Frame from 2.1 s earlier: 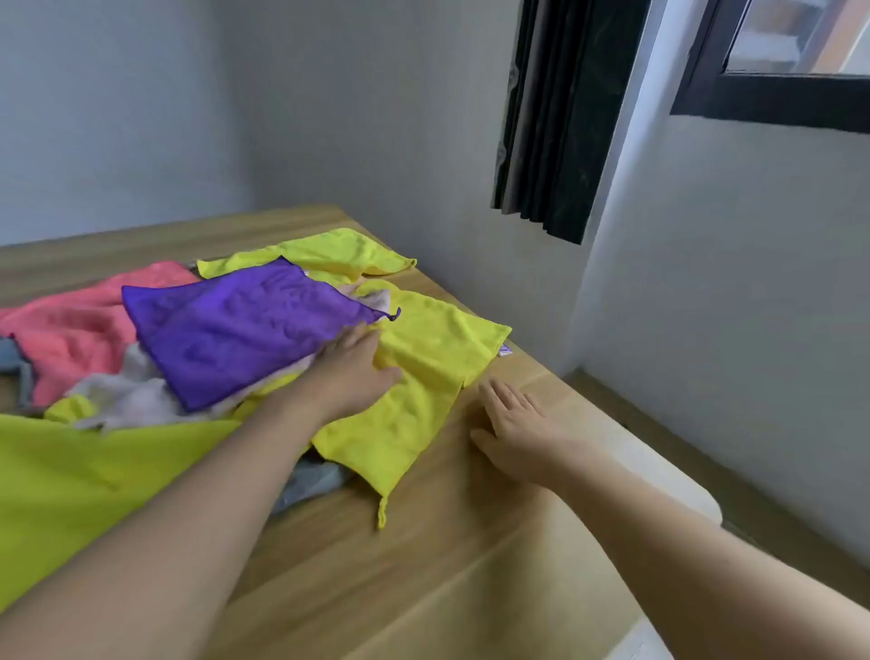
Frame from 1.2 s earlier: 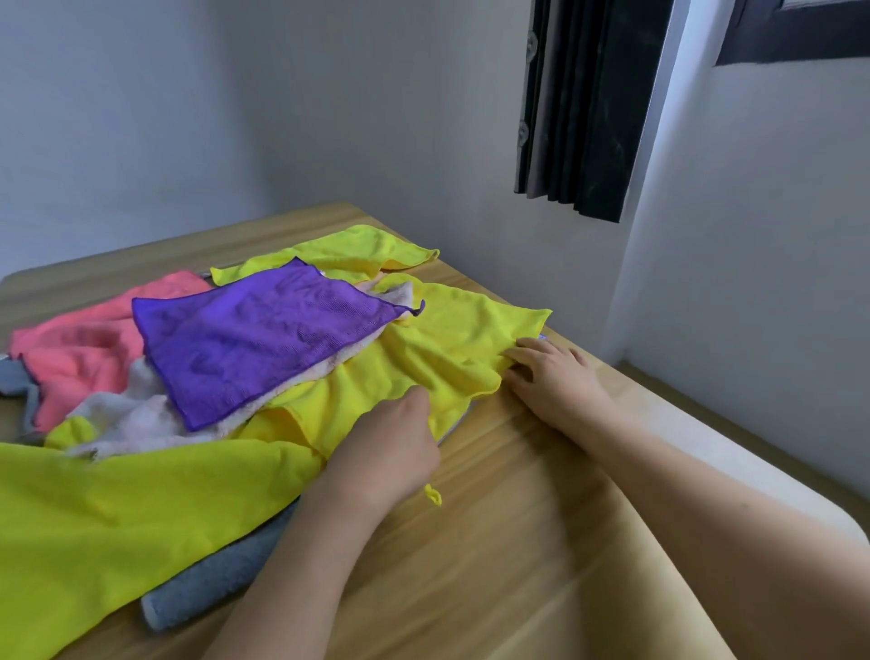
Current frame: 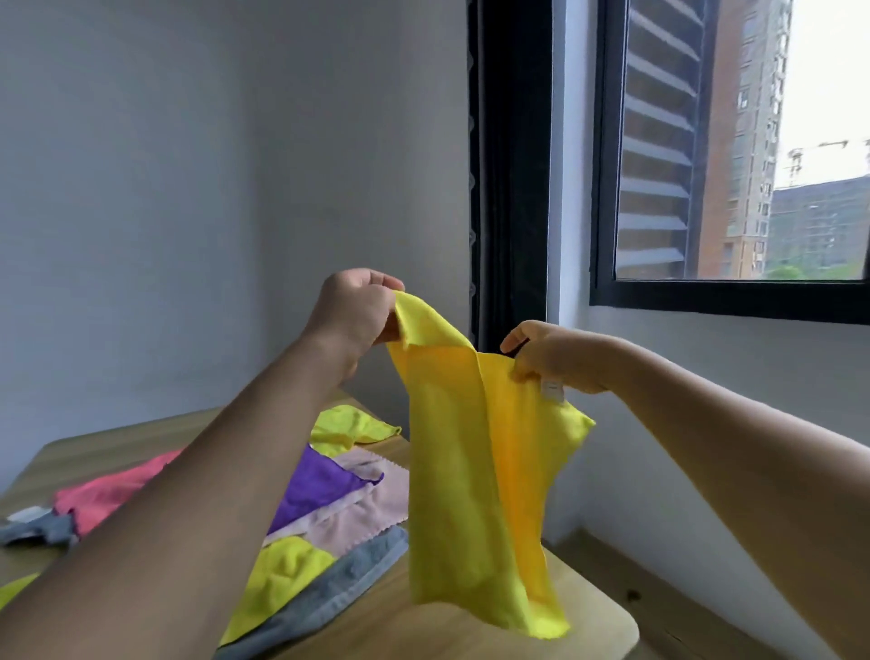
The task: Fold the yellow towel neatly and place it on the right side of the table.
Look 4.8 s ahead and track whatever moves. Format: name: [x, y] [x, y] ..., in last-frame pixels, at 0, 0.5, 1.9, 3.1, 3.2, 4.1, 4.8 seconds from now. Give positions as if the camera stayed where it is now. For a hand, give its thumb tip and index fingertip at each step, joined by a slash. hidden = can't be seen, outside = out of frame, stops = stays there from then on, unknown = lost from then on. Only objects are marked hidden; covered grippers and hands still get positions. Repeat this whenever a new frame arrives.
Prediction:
yellow towel: [476, 463] [444, 461] [403, 472] [509, 497] [453, 503] [447, 500] [509, 578]
left hand: [382, 303]/[405, 294] [356, 308]/[356, 313] [419, 314]/[421, 329] [403, 405]/[403, 423] [395, 386]/[403, 396] [361, 375]/[372, 368] [480, 621]/[489, 603]
right hand: [516, 375]/[499, 354] [568, 414]/[559, 417] [467, 343]/[448, 335] [518, 371]/[533, 375] [518, 389]/[533, 388] [500, 358]/[491, 357] [560, 487]/[564, 505]

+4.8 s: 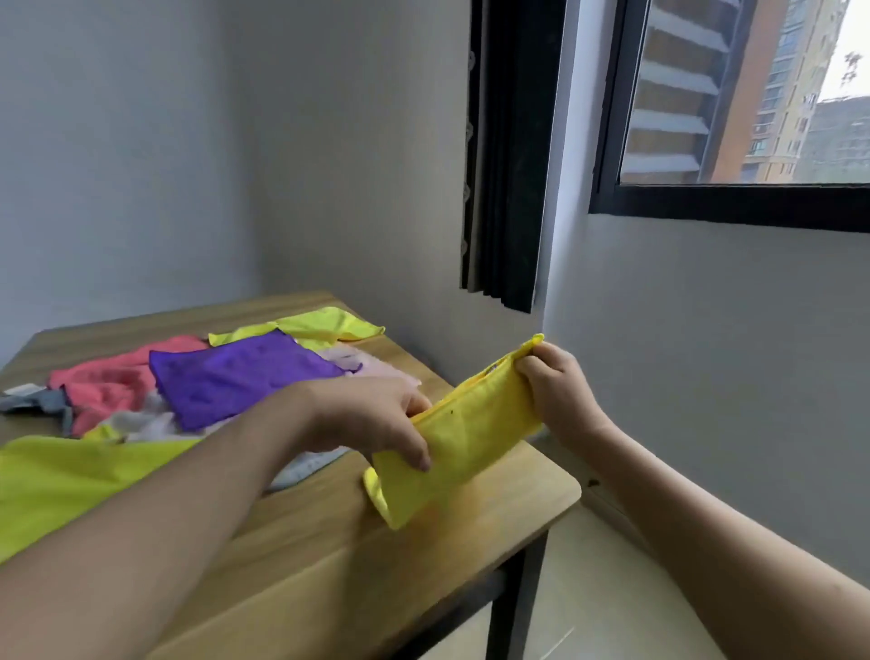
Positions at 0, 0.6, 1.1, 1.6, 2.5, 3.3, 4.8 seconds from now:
yellow towel: [459, 435] [466, 514] [448, 514] [440, 516] [440, 499] [464, 491] [464, 484]
left hand: [427, 466]/[439, 454] [403, 478]/[394, 484] [379, 483]/[380, 475] [380, 469]/[384, 462] [374, 492]/[370, 494] [466, 517]/[454, 475] [452, 535]/[459, 517]
right hand: [520, 363]/[522, 380] [505, 429]/[505, 443] [482, 450]/[475, 421] [460, 456]/[448, 441] [473, 454]/[475, 441] [484, 450]/[486, 441] [489, 451]/[484, 442]

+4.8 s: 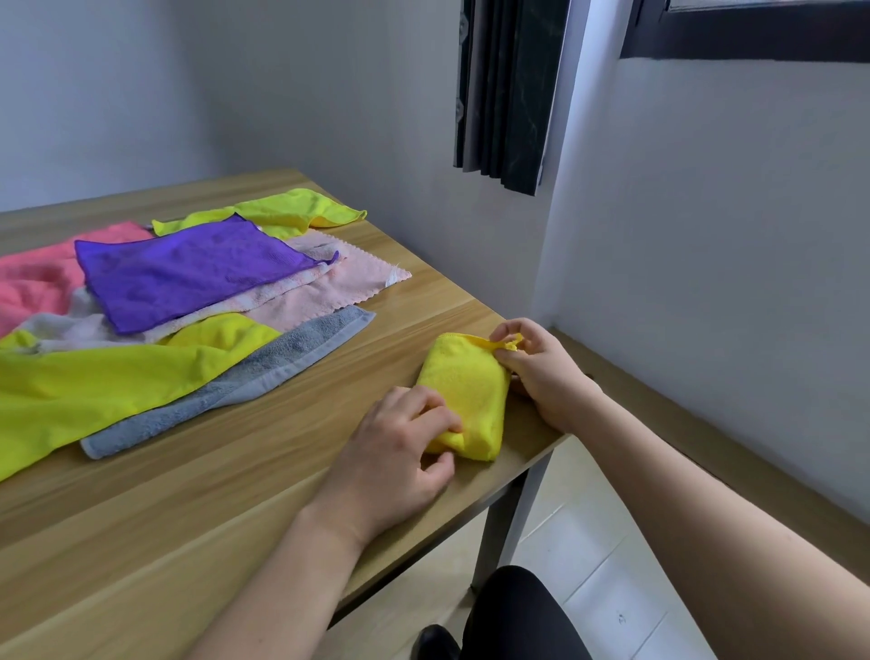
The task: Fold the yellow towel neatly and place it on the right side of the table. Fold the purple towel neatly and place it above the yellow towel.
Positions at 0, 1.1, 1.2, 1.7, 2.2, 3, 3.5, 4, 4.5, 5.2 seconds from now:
yellow towel: [465, 392] [476, 376] [493, 388] [526, 407] [538, 374] stops
purple towel: [188, 269] [188, 269] [188, 269] [188, 269] [188, 269] [188, 269] [177, 259] [170, 241] [242, 159] [303, 177]
left hand: [451, 451]/[459, 430] [436, 349]/[428, 348] [436, 356]/[434, 357] [467, 382]/[475, 376] [297, 361]/[304, 355] [237, 322]/[239, 325] [225, 285]/[216, 288] [186, 260]/[185, 270] [88, 47]/[107, 23] outside
right hand: [494, 352]/[488, 342] [496, 324]/[496, 314] [509, 329]/[510, 322] [540, 341]/[549, 341] [372, 341]/[374, 315] [339, 323]/[333, 317] [299, 274]/[291, 256] [282, 201]/[281, 209] [312, 31]/[343, 75] outside

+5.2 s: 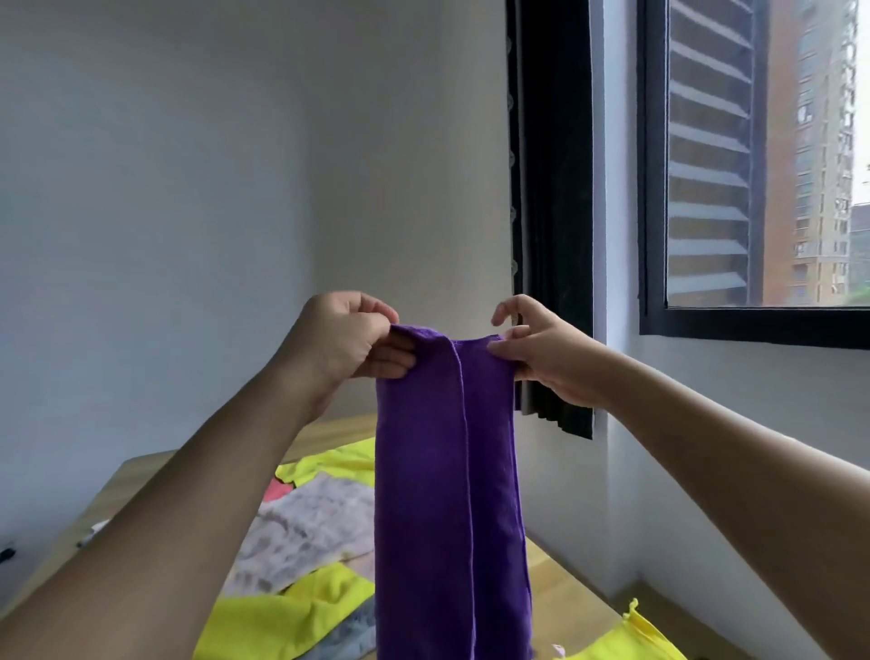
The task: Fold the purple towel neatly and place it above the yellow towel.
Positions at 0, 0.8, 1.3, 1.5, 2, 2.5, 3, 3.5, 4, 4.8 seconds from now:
purple towel: [449, 497] [478, 504] [467, 497] [470, 497] [468, 509] [432, 478] outside outside outside outside
left hand: [374, 330]/[399, 324] [465, 332]/[447, 346] [421, 339]/[426, 342] [430, 357]/[415, 366] [388, 347]/[396, 349] [377, 346]/[390, 348] outside outside [410, 631]/[405, 610] outside
right hand: [490, 351]/[488, 330] [482, 357]/[479, 356] [522, 361]/[525, 364] [523, 358]/[524, 363] [511, 368]/[493, 324] [498, 334]/[491, 331] [546, 632]/[525, 634] [498, 641]/[488, 643] [467, 629]/[451, 600] outside

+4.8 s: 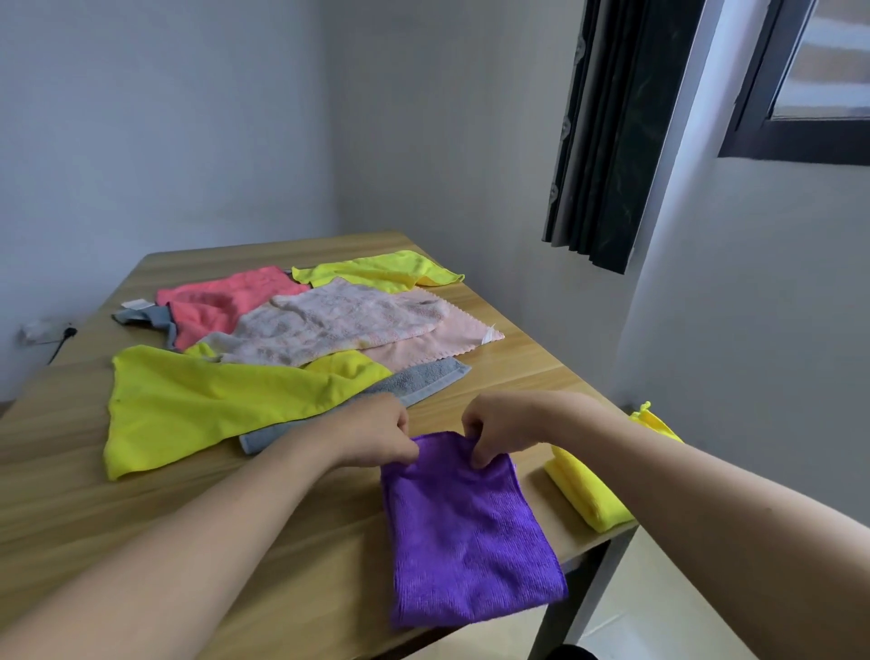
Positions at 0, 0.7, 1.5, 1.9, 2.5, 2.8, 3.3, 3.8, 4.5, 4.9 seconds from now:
purple towel: [465, 531] [448, 451] [430, 453] [444, 400] [441, 456] [439, 488] [438, 455] [443, 448] [580, 397] [578, 408]
left hand: [408, 453]/[395, 449] [394, 459]/[404, 451] [383, 472]/[388, 467] [386, 366]/[405, 346] [390, 490]/[393, 469] [388, 493]/[379, 483] [390, 427]/[381, 431] [385, 422]/[375, 413] [524, 391]/[531, 373] [512, 379]/[515, 387]
right hand: [469, 464]/[475, 451] [481, 484]/[484, 467] [463, 502]/[470, 479] [476, 373]/[477, 354] [486, 459]/[481, 452] [482, 500]/[473, 477] [468, 420]/[473, 419] [465, 410]/[476, 407] [597, 364]/[586, 359] [589, 366]/[584, 357]

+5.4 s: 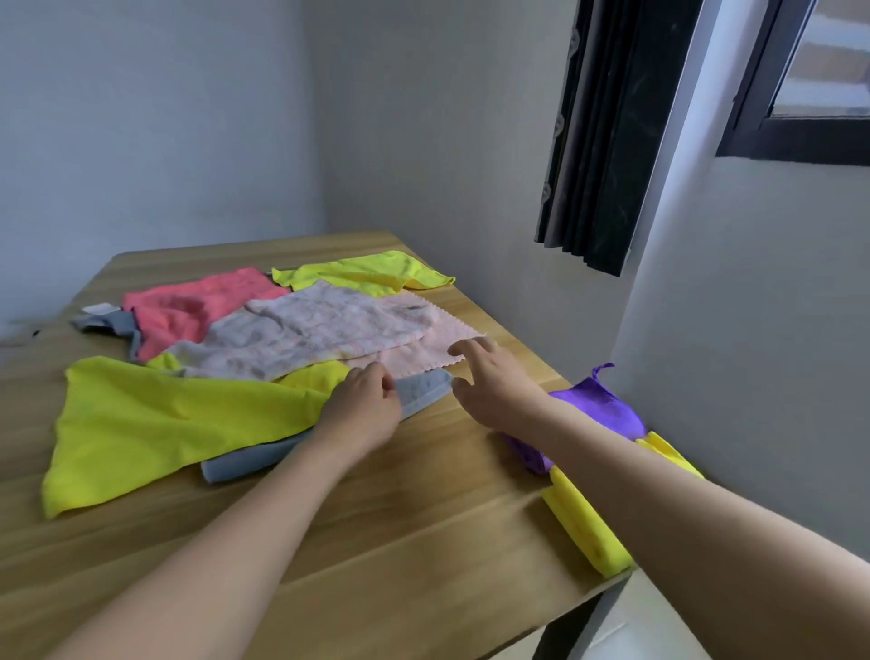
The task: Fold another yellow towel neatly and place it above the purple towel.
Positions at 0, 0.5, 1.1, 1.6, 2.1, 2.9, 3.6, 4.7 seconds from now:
yellow towel: [170, 419] [164, 429] [155, 444] [321, 294] [407, 405] [412, 502] [405, 502] [404, 505]
left hand: [390, 386]/[392, 387] [316, 407]/[316, 396] [294, 339]/[298, 335] [210, 196]/[206, 213] [273, 290]/[286, 259] [384, 393]/[418, 371] [389, 357]/[389, 368] [394, 384]/[393, 383]
right hand: [456, 375]/[450, 345] [366, 395]/[368, 374] [363, 337]/[355, 348] [351, 138]/[351, 166] [410, 289]/[399, 320] [461, 392]/[453, 381] [469, 397]/[461, 381] [450, 388]/[454, 394]

